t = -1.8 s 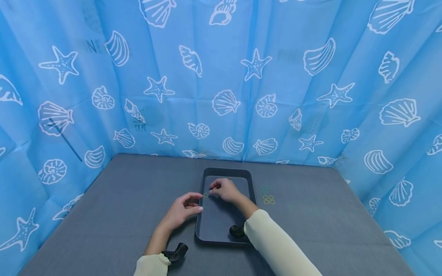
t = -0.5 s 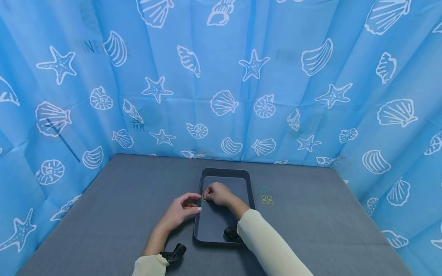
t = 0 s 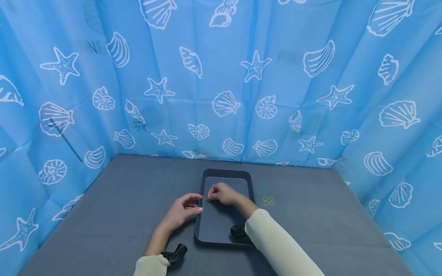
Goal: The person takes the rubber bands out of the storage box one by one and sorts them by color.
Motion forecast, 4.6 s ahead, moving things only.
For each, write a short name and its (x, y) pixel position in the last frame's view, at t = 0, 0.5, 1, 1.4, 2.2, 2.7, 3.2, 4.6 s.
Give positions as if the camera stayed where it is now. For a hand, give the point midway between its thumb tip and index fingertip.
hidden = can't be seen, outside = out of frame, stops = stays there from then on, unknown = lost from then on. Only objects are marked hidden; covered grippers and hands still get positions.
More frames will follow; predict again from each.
yellow rubber band: (209, 199) (216, 193) (234, 191) (245, 191) (265, 201) (274, 204) (278, 205) (278, 203)
right hand: (213, 197) (221, 190) (238, 189) (249, 188) (269, 198) (279, 203) (283, 203) (281, 191)

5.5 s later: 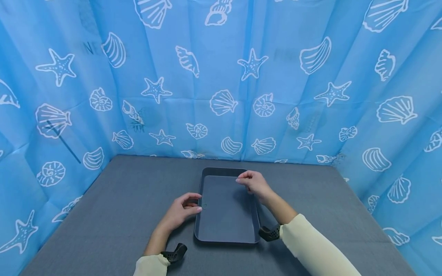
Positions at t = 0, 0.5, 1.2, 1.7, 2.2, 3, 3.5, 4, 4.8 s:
green rubber band: (205, 204) (205, 204) (205, 204) (205, 204) (205, 205) (206, 205) (208, 202) (220, 191) (248, 177)
right hand: (242, 180) (224, 191) (213, 200) (209, 202) (209, 205) (210, 205) (213, 200) (224, 188) (253, 175)

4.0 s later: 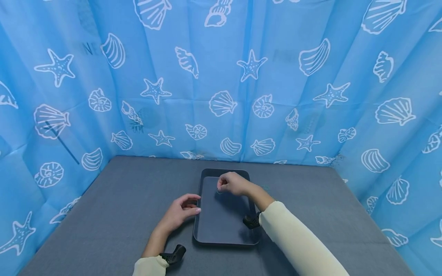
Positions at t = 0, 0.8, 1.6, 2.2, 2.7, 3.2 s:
green rubber band: (219, 192) (248, 178) (264, 186) (267, 192) stops
right hand: (223, 189) (252, 176) (270, 183) (273, 189) stops

